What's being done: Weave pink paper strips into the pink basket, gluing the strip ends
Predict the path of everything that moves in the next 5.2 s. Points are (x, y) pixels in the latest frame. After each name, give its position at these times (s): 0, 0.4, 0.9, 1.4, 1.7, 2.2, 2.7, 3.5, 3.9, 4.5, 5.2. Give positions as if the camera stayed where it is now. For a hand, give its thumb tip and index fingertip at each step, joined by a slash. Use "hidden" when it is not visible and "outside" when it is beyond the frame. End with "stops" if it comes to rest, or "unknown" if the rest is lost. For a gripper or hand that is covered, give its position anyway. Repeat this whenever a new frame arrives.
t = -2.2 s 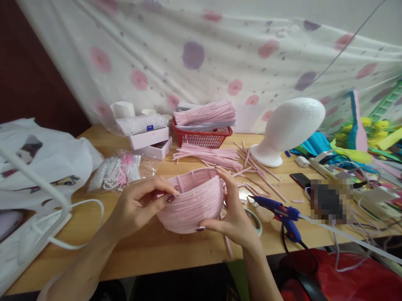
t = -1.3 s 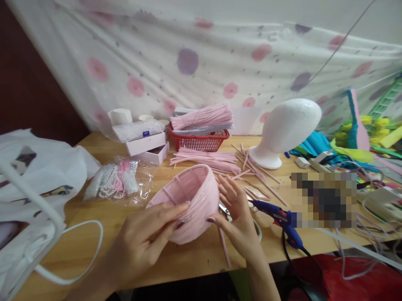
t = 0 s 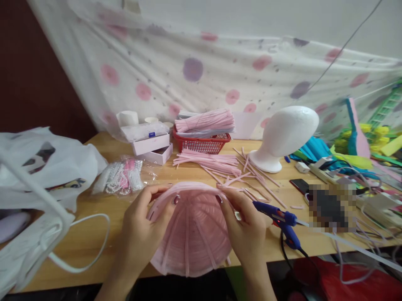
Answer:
pink woven basket: (191, 229) (186, 232) (185, 232) (186, 232) (187, 232) (187, 232) (185, 233) (188, 234) (186, 235) (185, 235) (183, 218)
left hand: (172, 197)/(167, 192) (170, 205)/(162, 204) (169, 208)/(162, 207) (169, 211)/(165, 209) (167, 209)/(167, 208) (165, 209)/(167, 209) (169, 210)/(158, 211) (173, 211)/(159, 212) (174, 213)/(155, 214) (169, 223)/(141, 209) (188, 234)/(193, 226)
right hand: (220, 199)/(219, 190) (214, 213)/(211, 208) (215, 216)/(213, 211) (216, 216)/(214, 212) (216, 215)/(216, 211) (216, 213)/(214, 211) (214, 219)/(211, 217) (214, 223)/(211, 222) (211, 228)/(205, 227) (213, 220)/(208, 220) (217, 206)/(218, 200)

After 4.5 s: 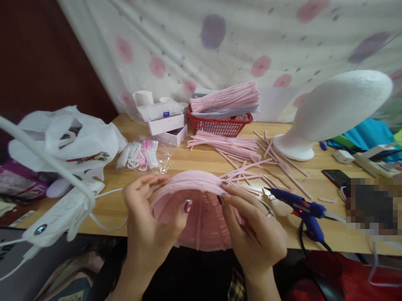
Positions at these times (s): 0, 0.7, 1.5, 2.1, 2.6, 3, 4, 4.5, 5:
pink woven basket: (196, 211) (195, 195) (192, 180) (197, 172) (201, 174) (206, 175) (210, 176) stops
blue hot glue gun: (303, 209) (303, 209) (303, 209) (303, 209) (302, 202) (375, 225) (277, 208) (279, 208) (289, 213)
left hand: (181, 198)/(156, 183) (199, 211)/(205, 204) (207, 192)/(207, 192) (198, 170)/(202, 172) (201, 168)/(208, 170) (204, 165)/(210, 168) (209, 167)/(218, 172) stops
right hand: (225, 201)/(220, 200) (231, 188)/(232, 182) (209, 234)/(222, 212) (273, 219)/(276, 231) (294, 209)/(301, 215) (322, 216)/(323, 216) (262, 199)/(259, 219) (261, 198)/(266, 223) unknown

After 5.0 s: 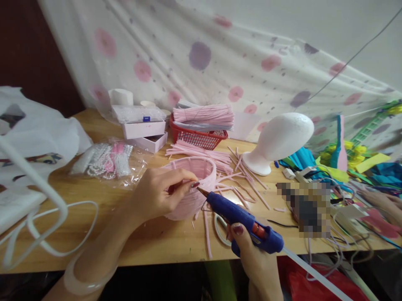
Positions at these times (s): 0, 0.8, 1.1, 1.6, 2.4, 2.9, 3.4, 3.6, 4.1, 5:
blue hot glue gun: (255, 224) (267, 231) (278, 227) (287, 230) (283, 229) (280, 226) (275, 212) (272, 213) (275, 215) (275, 215)
left hand: (190, 179)/(196, 184) (192, 184)/(199, 190) (209, 214)/(194, 185) (182, 185)/(198, 184) (178, 186)/(196, 184) (182, 186)/(193, 177) (180, 187)/(189, 172) (180, 187)/(189, 170) (180, 189)/(188, 174) (179, 177)/(167, 162)

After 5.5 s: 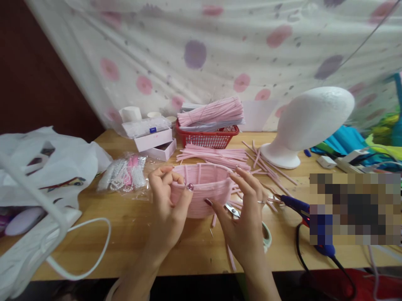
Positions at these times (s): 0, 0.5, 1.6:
right hand: (214, 195)/(229, 176) (239, 194)/(253, 183) (258, 214)/(260, 197)

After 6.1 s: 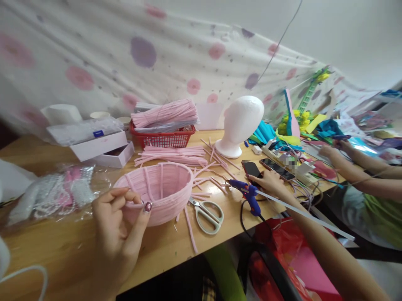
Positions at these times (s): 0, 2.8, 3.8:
pink woven basket: (155, 193) (156, 182) (155, 180)
left hand: (150, 207)/(127, 194) (147, 191)/(130, 180) (147, 183)/(134, 176)

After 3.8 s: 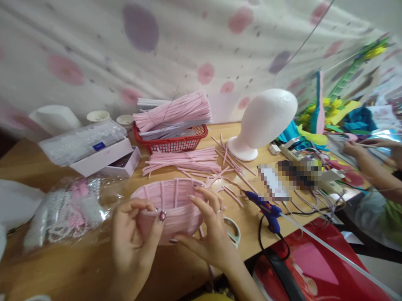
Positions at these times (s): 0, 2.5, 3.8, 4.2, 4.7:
pink woven basket: (168, 211) (171, 212) (174, 217) (171, 223) (173, 217)
left hand: (160, 213)/(145, 208) (164, 214)/(155, 205) (167, 225)/(167, 214) (159, 228)/(158, 219) (161, 223)/(167, 216)
right hand: (171, 235)/(188, 197) (264, 182)/(274, 180) unknown

